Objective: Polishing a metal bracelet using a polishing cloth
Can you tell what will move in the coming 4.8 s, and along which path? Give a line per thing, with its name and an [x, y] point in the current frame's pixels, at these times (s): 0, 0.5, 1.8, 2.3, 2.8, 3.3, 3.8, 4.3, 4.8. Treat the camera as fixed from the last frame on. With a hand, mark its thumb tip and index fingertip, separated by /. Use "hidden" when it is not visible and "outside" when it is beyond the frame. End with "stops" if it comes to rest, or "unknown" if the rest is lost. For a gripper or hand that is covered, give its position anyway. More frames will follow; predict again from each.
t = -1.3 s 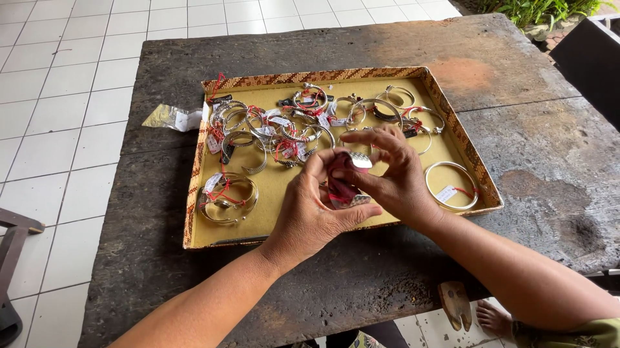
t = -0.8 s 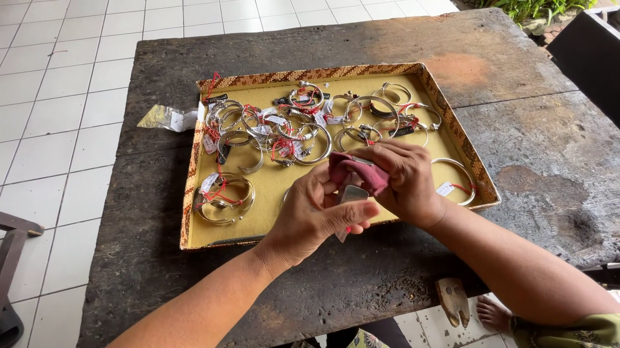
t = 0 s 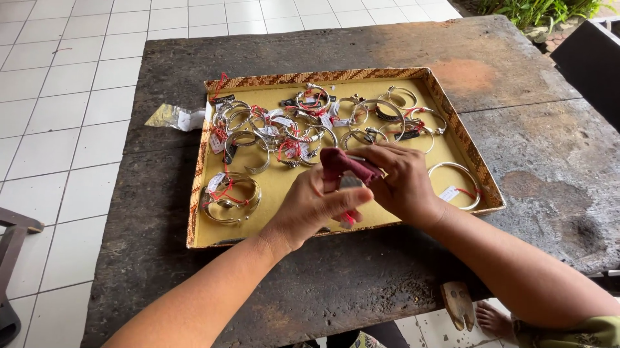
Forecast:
wide hammered silver cuff bracelet: [347, 188] [335, 178] [356, 190] [352, 200] [359, 194] [355, 192] [355, 188] [351, 192] [360, 190]
maroon polishing cloth: [345, 166] [353, 161] [350, 186] [364, 184] [349, 189] [347, 176] [356, 173] [357, 175] [345, 192]
left hand: [370, 196]/[361, 180] [343, 164]/[350, 166] [386, 229]/[362, 173] [371, 210]/[373, 193] [385, 232]/[367, 168] [375, 217]/[367, 187] [383, 225]/[361, 162] [381, 220]/[363, 179] [382, 232]/[364, 168]
right hand: [351, 163]/[346, 156] [353, 162]/[353, 166] [334, 193]/[338, 182] [357, 176]/[362, 174] [345, 204]/[336, 181] [341, 176]/[341, 166] [351, 180]/[351, 174] [347, 174]/[350, 163] [341, 201]/[337, 179]

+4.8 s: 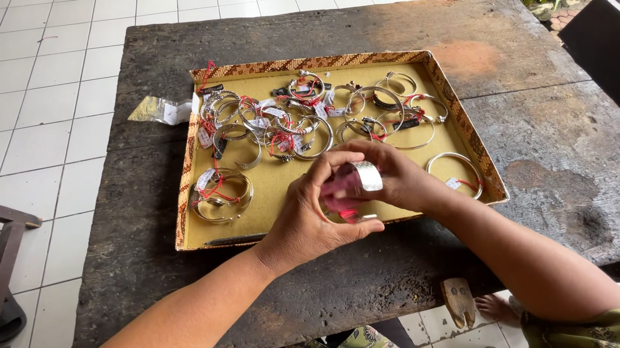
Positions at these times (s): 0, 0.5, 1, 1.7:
maroon polishing cloth: [341, 188] [361, 173] [338, 185] [355, 178]
left hand: [380, 231]/[361, 163] [365, 200]/[363, 183] [376, 218]/[354, 154] [362, 207]/[370, 192]
right hand: [338, 198]/[333, 174] [338, 171]/[353, 146] [332, 196]/[326, 174] [346, 183]/[347, 160]

